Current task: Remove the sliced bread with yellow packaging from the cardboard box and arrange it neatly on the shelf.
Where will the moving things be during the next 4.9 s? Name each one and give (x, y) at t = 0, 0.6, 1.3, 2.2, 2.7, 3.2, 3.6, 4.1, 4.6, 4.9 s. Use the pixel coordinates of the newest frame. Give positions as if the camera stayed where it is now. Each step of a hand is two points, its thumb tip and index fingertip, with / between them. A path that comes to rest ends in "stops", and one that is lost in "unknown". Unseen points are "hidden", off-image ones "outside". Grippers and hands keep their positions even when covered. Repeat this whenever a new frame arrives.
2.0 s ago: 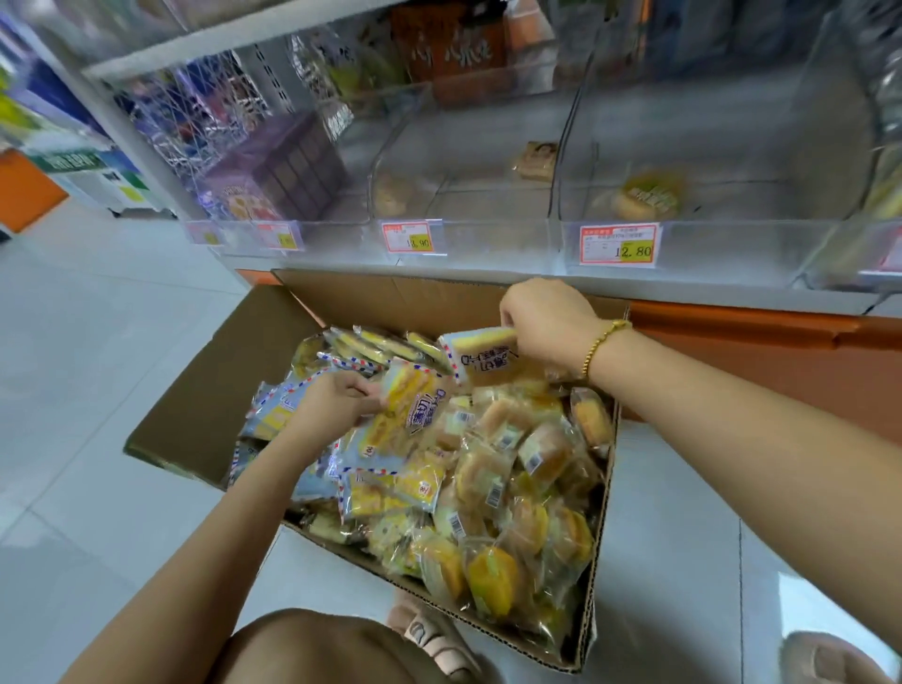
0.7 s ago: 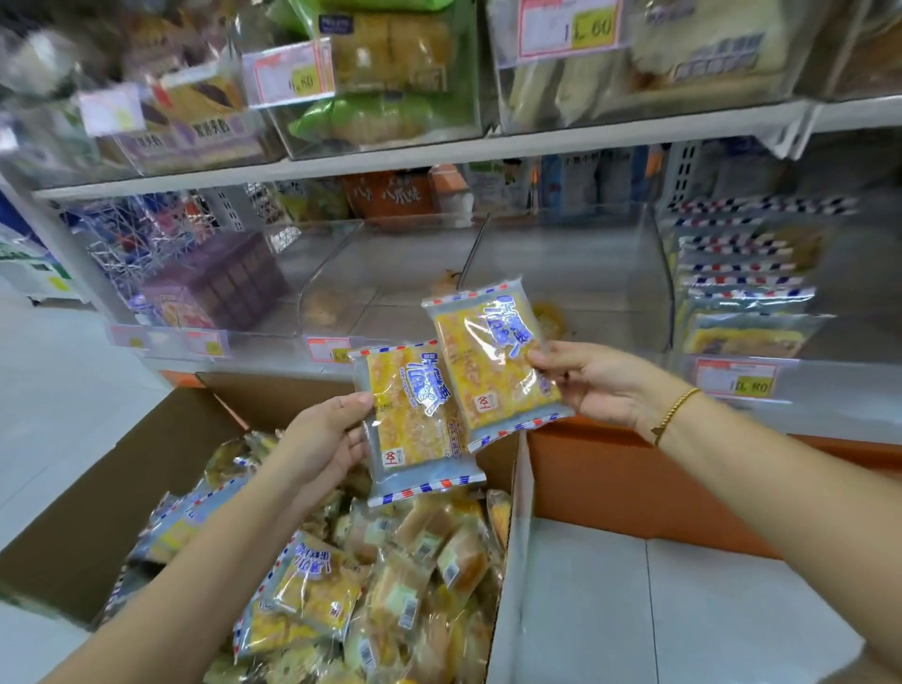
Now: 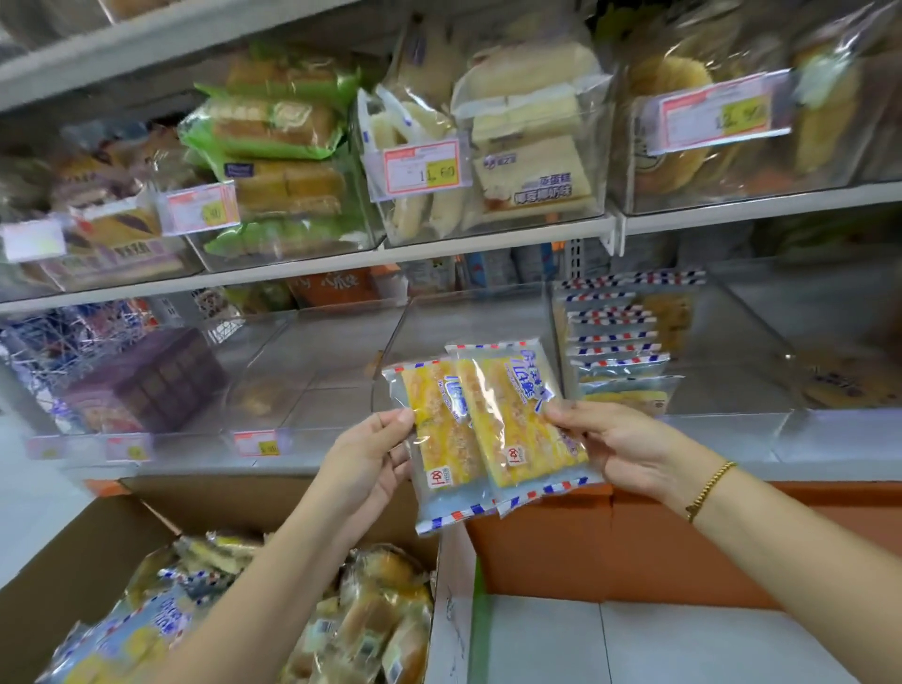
yellow sliced bread packet: (438, 441) (833, 503) outside (860, 292) (706, 291) (685, 276) (685, 276) hidden hidden hidden
yellow sliced bread packet: (519, 420) (609, 397) (644, 370) (745, 325) (675, 330) (679, 348) (676, 327) hidden hidden hidden
left hand: (414, 414)/(427, 415) (588, 384)/(590, 376) (601, 372)/(606, 366) (572, 351)/(568, 352) (564, 358)/(561, 355) (564, 357)/(562, 353) (567, 361)/(560, 359) (352, 538)/(332, 543) (171, 669)/outside (195, 681)/outside
right hand: (540, 419)/(527, 420) (617, 402)/(606, 396) (754, 313)/(677, 351) (766, 317)/(792, 306) (692, 299)/(683, 286) (646, 333)/(643, 337) (679, 297)/(692, 299) (412, 538)/(426, 524) (403, 601)/(408, 606) (404, 642)/(418, 633)

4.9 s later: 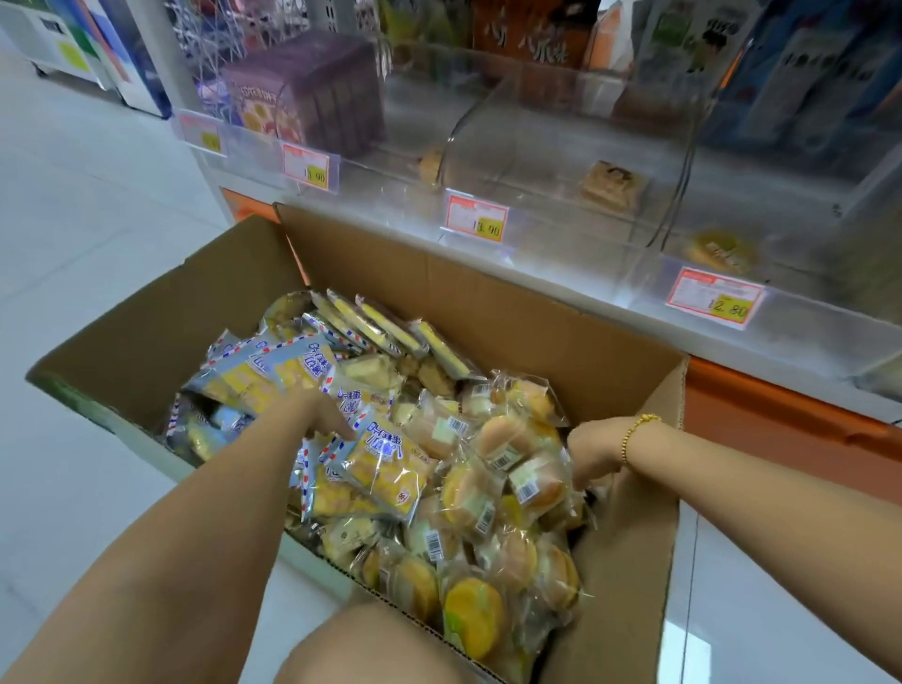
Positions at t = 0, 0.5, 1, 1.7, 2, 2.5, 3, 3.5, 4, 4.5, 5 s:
pair of yellow sliced bread packets: (383, 463) (384, 459) (395, 459) (542, 419) (526, 451) (555, 432) (649, 367) (692, 398) (805, 378) (845, 344) outside
yellow sliced bread packet: hidden hidden hidden outside outside outside (898, 669) hidden hidden hidden hidden
left hand: (356, 432)/(333, 431) (350, 456)/(323, 449) (339, 441)/(341, 435) (462, 402)/(463, 416) (444, 476)/(441, 480) (481, 436)/(465, 469) (442, 437)/(451, 423) (498, 359)/(524, 358) (635, 363)/(654, 368) (716, 417)/(685, 382) (841, 364)/(876, 365)
right hand: (574, 481)/(587, 479) (569, 493)/(579, 485) (563, 472)/(581, 479) (561, 441)/(570, 452) (541, 455)/(559, 442) (582, 432)/(588, 411) (688, 389)/(679, 363) (765, 410)/(706, 361) (892, 401)/(775, 341) outside/(854, 353) outside

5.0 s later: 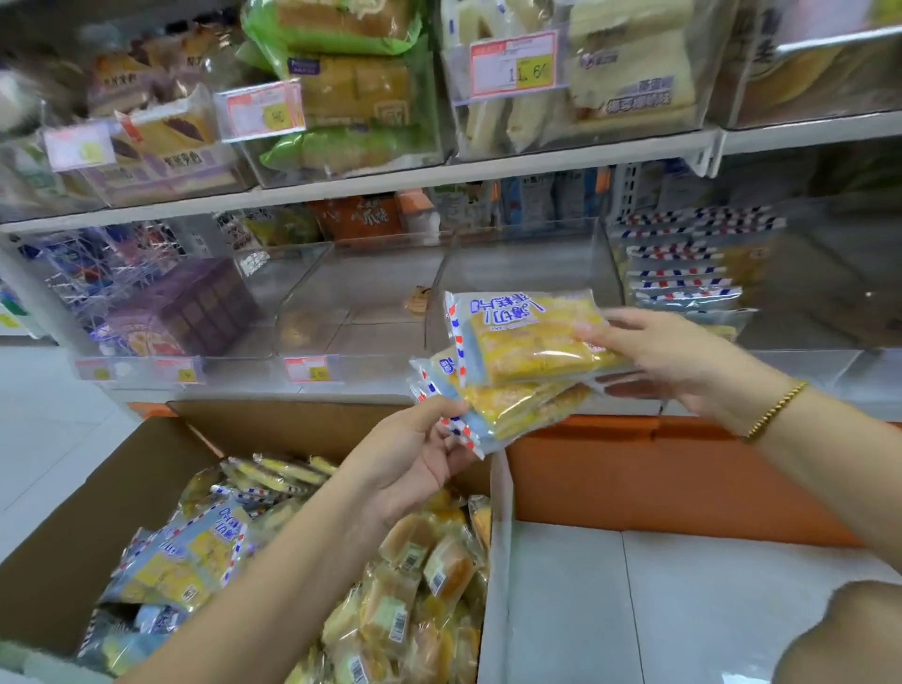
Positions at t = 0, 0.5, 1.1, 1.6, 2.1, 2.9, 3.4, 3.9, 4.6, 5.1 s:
pair of yellow sliced bread packets: (533, 337) (698, 275) (850, 256) outside (812, 211) (792, 287) (768, 285) (775, 295) stops
yellow sliced bread packet: (472, 413) (748, 332) (884, 330) outside (831, 253) (808, 257) (792, 243) hidden hidden hidden
left hand: (475, 412)/(474, 410) (679, 348)/(679, 340) (843, 356)/(810, 318) (726, 270)/(731, 267) (784, 218)/(771, 217) (742, 257)/(735, 225) (728, 240)/(725, 228) (594, 328)/(579, 345) (222, 543)/(210, 553) (233, 548)/(218, 562)
right hand: (567, 329)/(568, 328) (757, 265)/(757, 250) (853, 280)/(797, 292) outside (803, 234)/(828, 203) (801, 265)/(798, 246) (764, 336)/(754, 338) (702, 244)/(715, 244) (423, 508)/(419, 509) (437, 533)/(438, 527)

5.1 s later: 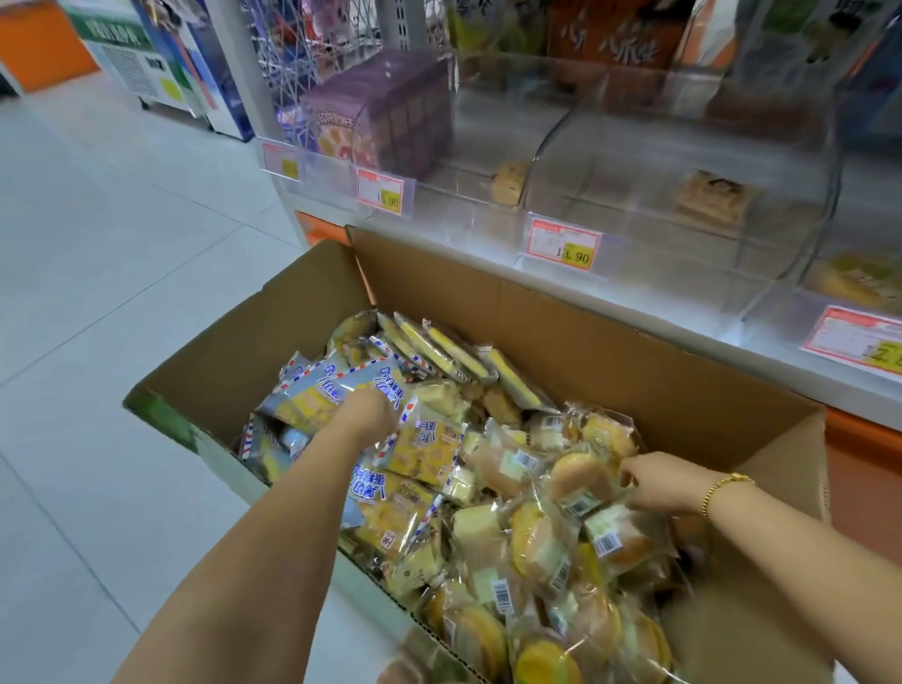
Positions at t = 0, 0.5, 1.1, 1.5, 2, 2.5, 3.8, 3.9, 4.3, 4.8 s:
yellow sliced bread packet: (424, 448) (415, 431) (612, 440) outside outside outside outside outside outside outside
yellow sliced bread packet: (372, 385) (376, 391) (601, 334) outside outside outside outside outside outside hidden
left hand: (390, 417)/(378, 428) (379, 400)/(369, 405) (577, 368)/(575, 384) outside outside outside outside outside outside (808, 394)/(765, 396)
right hand: (629, 500)/(622, 488) (603, 499)/(602, 491) (620, 451)/(632, 392) outside outside outside outside outside outside outside

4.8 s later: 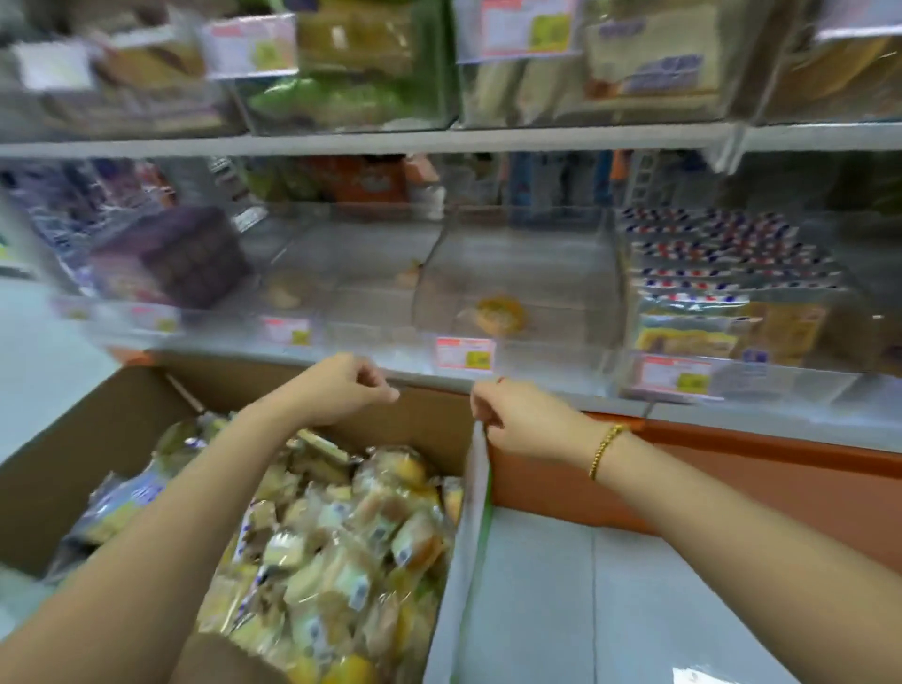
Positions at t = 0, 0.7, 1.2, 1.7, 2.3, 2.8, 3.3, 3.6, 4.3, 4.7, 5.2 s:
yellow sliced bread packet: hidden (135, 596) (135, 596) (130, 582) (208, 458) (400, 455) (525, 398) (524, 395) (561, 348) (704, 302) (862, 285)
yellow sliced bread packet: (200, 594) (200, 594) (200, 594) (188, 599) (326, 464) (493, 477) (676, 373) (618, 374) (630, 345) (774, 272) (879, 273)
left hand: (399, 396)/(377, 404) (197, 561)/(174, 569) (79, 627)/(67, 606) (105, 560)/(117, 555) (183, 444)/(155, 465) (402, 419)/(388, 428) (491, 374)/(479, 397) (506, 397)/(530, 397) (619, 362)/(600, 348) (745, 320)/(739, 297) (723, 337)/(712, 305)
right hand: (493, 424)/(481, 419) (339, 506)/(351, 512) (267, 546)/(268, 544) (216, 595)/(229, 586) (332, 431)/(355, 431) (515, 430)/(516, 428) (740, 358)/(726, 359) (670, 395)/(672, 390) (676, 388)/(714, 389) (778, 313)/(766, 304) outside

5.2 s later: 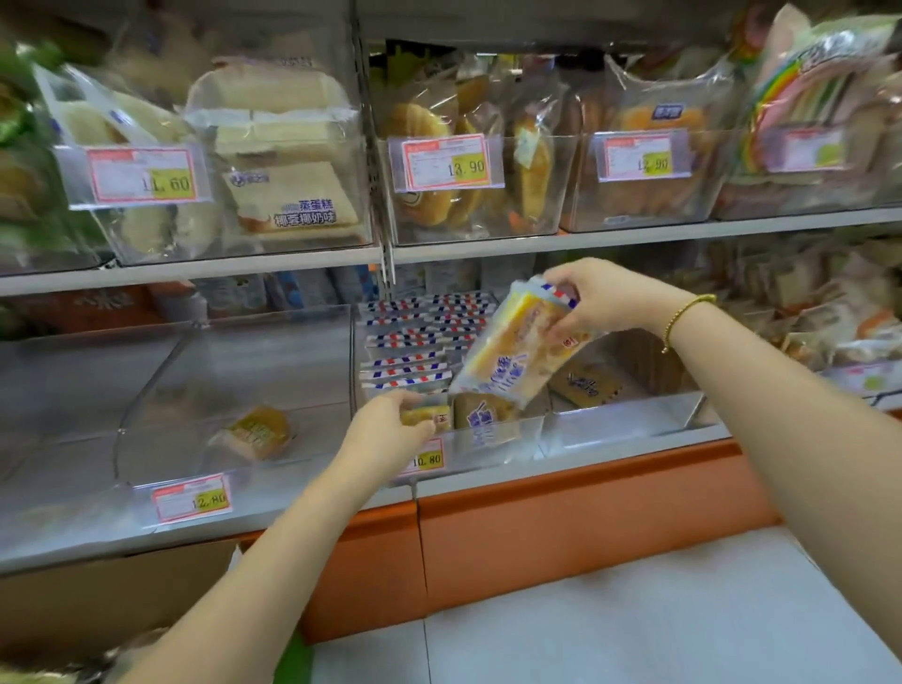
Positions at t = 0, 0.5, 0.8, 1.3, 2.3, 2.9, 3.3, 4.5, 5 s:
yellow sliced bread packet: (519, 350) (495, 362) (490, 368) (508, 387) (506, 386) (503, 383) hidden hidden hidden
yellow sliced bread packet: (513, 344) (493, 367) (494, 376) (507, 406) (508, 413) (506, 405) (482, 414) hidden hidden
left hand: (431, 416)/(423, 387) (447, 412)/(451, 390) (518, 409)/(492, 405) (487, 407)/(475, 350) (459, 381)/(471, 384) (463, 389)/(487, 353) (432, 385)/(436, 355) outside outside
right hand: (543, 337)/(533, 312) (494, 337)/(481, 302) (473, 349)/(457, 315) (497, 383)/(480, 368) (493, 340)/(490, 335) (503, 364)/(524, 360) (457, 391)/(471, 389) outside outside

